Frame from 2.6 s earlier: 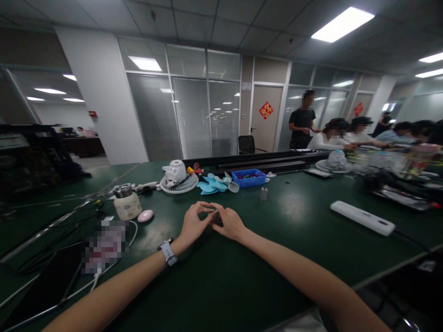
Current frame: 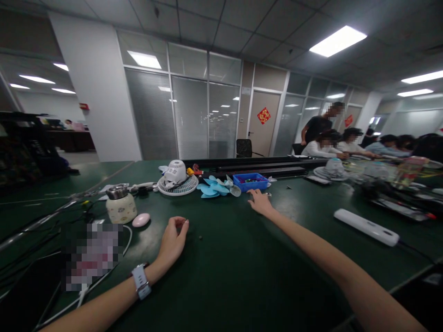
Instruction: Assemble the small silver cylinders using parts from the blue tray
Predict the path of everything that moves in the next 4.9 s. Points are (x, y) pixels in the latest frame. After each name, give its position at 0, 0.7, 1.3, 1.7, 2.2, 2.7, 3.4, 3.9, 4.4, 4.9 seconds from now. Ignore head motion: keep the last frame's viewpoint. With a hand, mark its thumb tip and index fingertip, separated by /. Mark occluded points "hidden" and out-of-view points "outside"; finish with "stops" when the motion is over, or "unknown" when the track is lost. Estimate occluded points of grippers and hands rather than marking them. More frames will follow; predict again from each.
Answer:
small silver cylinder: (269, 196) (269, 196) (269, 196) (270, 195) (270, 195) (235, 212) (213, 230) (224, 218) (269, 197) (266, 197)
left hand: (188, 221)/(185, 222) (189, 221)/(185, 221) (190, 222)/(185, 221) (190, 222)/(185, 222) (190, 222)/(185, 222) (190, 224)/(176, 212) (207, 223)/(199, 210) (200, 236)/(193, 221) (193, 226)/(191, 221) (188, 226)/(188, 220)
right hand: (249, 201)/(247, 193) (232, 198)/(231, 199) (256, 190)/(255, 191) (257, 188)/(255, 189) (262, 194)/(264, 186) (232, 219)/(230, 206) (206, 242)/(206, 216) (221, 223)/(221, 208) (265, 198)/(266, 193) (210, 237)/(205, 227)

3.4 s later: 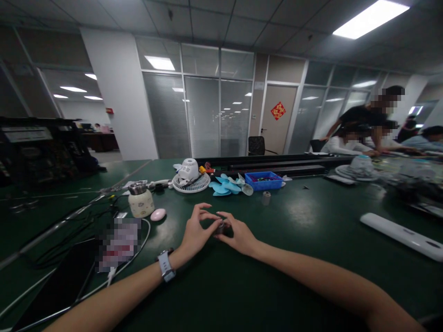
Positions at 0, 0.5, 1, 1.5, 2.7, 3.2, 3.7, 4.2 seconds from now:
small silver cylinder: (267, 197) (267, 197) (267, 197) (267, 197) (267, 197) (263, 199) (222, 225) (226, 225)
small silver cylinder: (224, 228) (235, 216) (282, 197) stops
left hand: (219, 221)/(210, 207) (211, 232)/(205, 218) (205, 222)/(203, 217) (200, 222)/(200, 216) (201, 224)/(200, 216) (201, 225)/(201, 217) (217, 229)/(217, 213) (222, 227)/(230, 219)
right hand: (217, 239)/(217, 213) (233, 221)/(232, 206) (278, 198)/(280, 192) (221, 234)/(216, 224) (280, 192)/(280, 189) (259, 200)/(256, 193) (223, 233)/(218, 212) (224, 234)/(220, 211)

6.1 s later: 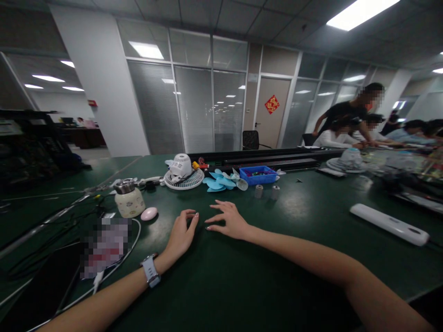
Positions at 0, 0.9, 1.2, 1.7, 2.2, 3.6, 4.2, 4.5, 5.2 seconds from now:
small silver cylinder: (276, 193) hidden hidden hidden (276, 191) (215, 221) (273, 183) (271, 187) (269, 189)
left hand: (197, 214)/(195, 213) (198, 216)/(196, 213) (199, 216)/(196, 214) (199, 216)/(197, 214) (201, 218)/(196, 214) (205, 215)/(200, 205) (206, 227)/(201, 216) (202, 218)/(200, 215) (193, 211)/(192, 209)
right hand: (209, 231)/(206, 223) (260, 185)/(259, 185) (261, 184)/(260, 184) (260, 185)/(259, 185) (273, 194)/(275, 185) (213, 232)/(210, 210) (269, 186)/(271, 178) (268, 190)/(271, 179) (210, 223)/(210, 219)

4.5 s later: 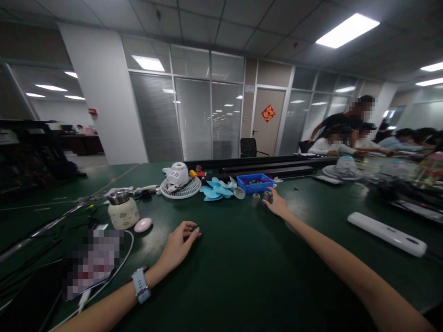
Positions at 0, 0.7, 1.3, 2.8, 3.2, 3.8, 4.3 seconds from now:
small silver cylinder: (255, 199) (255, 199) (255, 199) (210, 230) (210, 230) (210, 231) (239, 198)
left hand: (198, 230)/(196, 227) (189, 222)/(187, 221) (192, 224)/(189, 222) (203, 236)/(209, 225) (206, 239)/(215, 225) (199, 241)/(205, 235) (191, 235)/(194, 226)
right hand: (265, 199)/(269, 188) (206, 235)/(206, 231) (268, 190)/(268, 191) (208, 237)/(205, 218) (210, 237)/(207, 216) (207, 239)/(207, 218) (236, 201)/(237, 193)

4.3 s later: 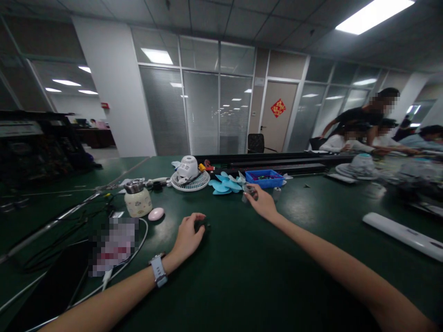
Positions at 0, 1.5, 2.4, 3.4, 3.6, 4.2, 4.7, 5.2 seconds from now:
small silver cylinder: (249, 192) (261, 192) stops
small silver cylinder: (276, 194) (276, 194) (276, 194) (276, 194) (276, 194) (276, 194) (257, 201) (229, 222)
left hand: (202, 225)/(205, 217) (199, 223)/(199, 215) (200, 225)/(200, 216) (211, 231)/(212, 224) (211, 231)/(212, 224) (210, 231)/(211, 224) (211, 230)/(212, 224) (227, 218)/(231, 214)
right hand: (246, 194)/(247, 186) (226, 205)/(226, 204) (262, 185)/(263, 185) (242, 223)/(237, 211) (243, 223)/(237, 214) (270, 196)/(275, 184) (255, 202)/(252, 193) (230, 230)/(225, 207)

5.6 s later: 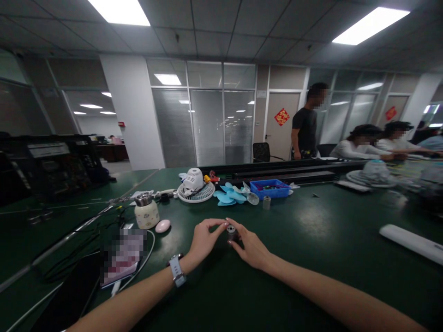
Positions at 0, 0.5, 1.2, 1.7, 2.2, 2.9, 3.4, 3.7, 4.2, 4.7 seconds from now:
small silver cylinder: (267, 203) (267, 203) (267, 203) (267, 203) (267, 203) (267, 203) (268, 201) (231, 234) stops
small silver cylinder: (231, 233) (266, 210) (278, 208) (278, 208) (278, 208) (282, 202) stops
left hand: (226, 224)/(227, 223) (222, 241)/(221, 238) (204, 224)/(206, 223) (205, 224)/(205, 226) (205, 225)/(206, 227) (209, 226)/(208, 227) (209, 226)/(208, 226) (218, 231)/(217, 225) (227, 229)/(227, 228) (228, 229)/(229, 226)
right hand: (234, 244)/(228, 218) (262, 213)/(267, 195) (241, 226)/(237, 214) (269, 199)/(268, 198) (280, 199)/(279, 200) (279, 201)/(281, 194) (262, 201)/(268, 199) (229, 238)/(233, 229) (222, 242)/(230, 235) (222, 241)/(230, 235)

